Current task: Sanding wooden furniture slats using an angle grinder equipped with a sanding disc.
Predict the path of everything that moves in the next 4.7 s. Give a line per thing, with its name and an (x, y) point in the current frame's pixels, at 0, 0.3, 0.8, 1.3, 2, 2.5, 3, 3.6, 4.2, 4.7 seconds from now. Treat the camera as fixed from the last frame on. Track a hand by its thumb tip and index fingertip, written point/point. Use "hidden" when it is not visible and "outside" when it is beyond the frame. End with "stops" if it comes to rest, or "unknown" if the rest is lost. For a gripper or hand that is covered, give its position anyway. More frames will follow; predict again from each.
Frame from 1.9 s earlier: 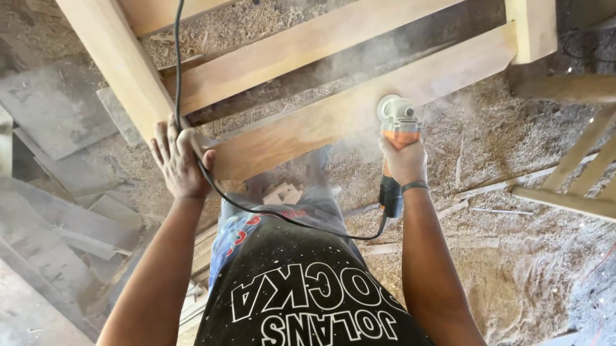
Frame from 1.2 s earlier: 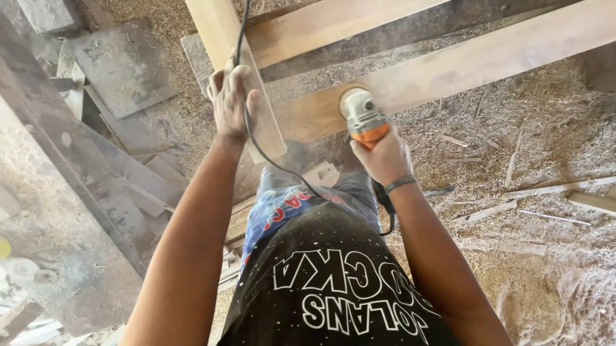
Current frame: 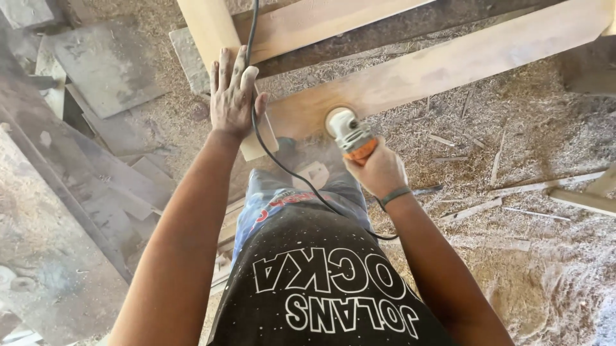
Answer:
orange and grey corded angle grinder: (359, 148) (399, 137) (465, 110) (452, 99) (351, 124) (350, 120) (449, 89) (437, 73) (449, 84) (574, 34)
left hand: (266, 90)/(253, 73) (270, 89)/(254, 71) (269, 86)/(253, 69) (264, 86)/(251, 68) (259, 88)/(250, 70) (260, 86)/(250, 68) (263, 84)/(249, 68) (263, 84)/(249, 63) (296, 85)/(289, 70) (332, 73)/(313, 60)
right hand: (345, 160)/(366, 148) (383, 146)/(406, 137) (445, 112)/(462, 106) (434, 101)/(442, 98) (334, 135)/(355, 122) (340, 135)/(359, 118) (430, 97)/(449, 84) (418, 82)/(426, 76) (432, 98)/(444, 91) (558, 40)/(565, 45)

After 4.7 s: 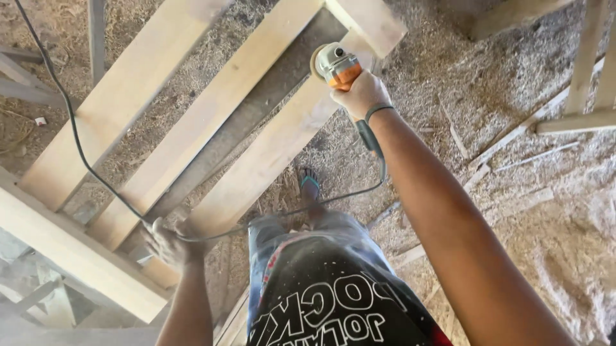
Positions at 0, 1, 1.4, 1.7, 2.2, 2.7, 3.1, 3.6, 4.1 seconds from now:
orange and grey corded angle grinder: (346, 79) (364, 103) (339, 130) (309, 153) (349, 127) (373, 99) (371, 69) (309, 129) (328, 127)
right hand: (334, 92)/(350, 86) (350, 114)/(359, 106) (329, 143)/(337, 131) (308, 167)/(319, 149) (337, 143)/(345, 123) (358, 112)/(368, 100) (354, 80)/(365, 70) (301, 142)/(307, 134) (318, 139)/(325, 119)

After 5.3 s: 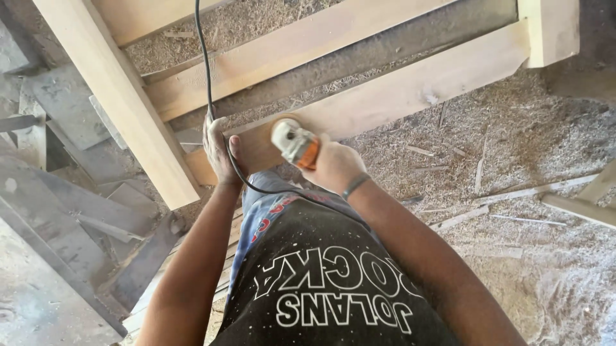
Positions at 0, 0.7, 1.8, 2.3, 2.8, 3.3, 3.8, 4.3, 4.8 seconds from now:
orange and grey corded angle grinder: (305, 153) (394, 115) (172, 113) (193, 140) (254, 114) (322, 93) (379, 63) (291, 94) (229, 114)
left hand: (234, 138)/(220, 121) (122, 132)/(124, 128) (107, 99)/(98, 96) (104, 99)/(102, 96) (119, 99)/(109, 93) (130, 99)/(113, 94) (127, 97)/(108, 92) (123, 97)/(107, 92) (119, 97)/(108, 93)
right hand: (303, 165)/(321, 146) (374, 111)/(385, 102) (157, 125)/(187, 105) (185, 155)/(207, 134) (241, 128)/(265, 106) (302, 100)/(327, 87) (358, 62)/(373, 60) (271, 101)/(294, 89) (220, 127)/(241, 104)

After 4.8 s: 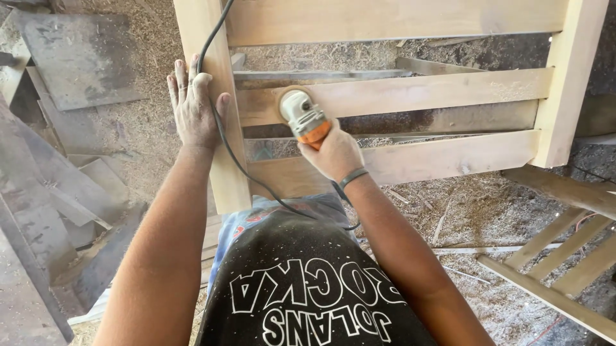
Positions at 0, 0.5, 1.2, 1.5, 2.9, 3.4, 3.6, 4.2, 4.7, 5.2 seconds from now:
orange and grey corded angle grinder: (314, 134) (392, 120) (288, 119) (285, 123) (407, 116) (338, 112) (299, 122) (407, 117) (468, 111) (549, 102)
left hand: (228, 90)/(209, 80) (229, 91)/(211, 80) (226, 89)/(209, 79) (225, 90)/(208, 81) (227, 89)/(210, 79) (227, 89)/(211, 78) (225, 90)/(209, 78) (295, 97)/(278, 85) (342, 80)/(324, 63) (348, 80)/(322, 63)
right hand: (304, 143)/(327, 128) (371, 117)/(387, 112) (276, 133)/(299, 115) (277, 136)/(297, 116) (387, 113)/(400, 109) (318, 122)/(333, 115) (289, 134)/(310, 122) (389, 124)/(413, 115) (453, 116)/(473, 111) (530, 101)/(535, 100)

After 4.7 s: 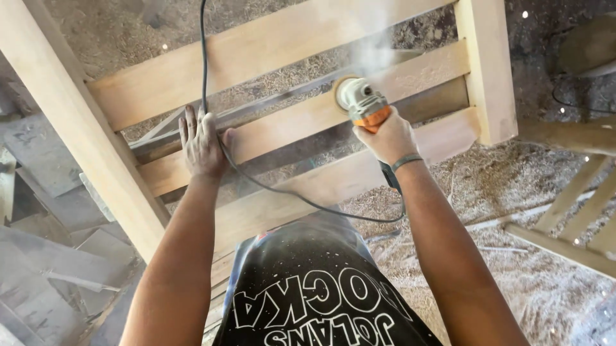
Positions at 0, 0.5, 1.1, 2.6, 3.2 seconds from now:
orange and grey corded angle grinder: (372, 118) (460, 82) (344, 115) (453, 87) (456, 104)
right hand: (355, 128)/(379, 116) (438, 87)/(448, 82) (329, 126)/(345, 115) (436, 86)/(443, 86) (438, 103)/(446, 102)

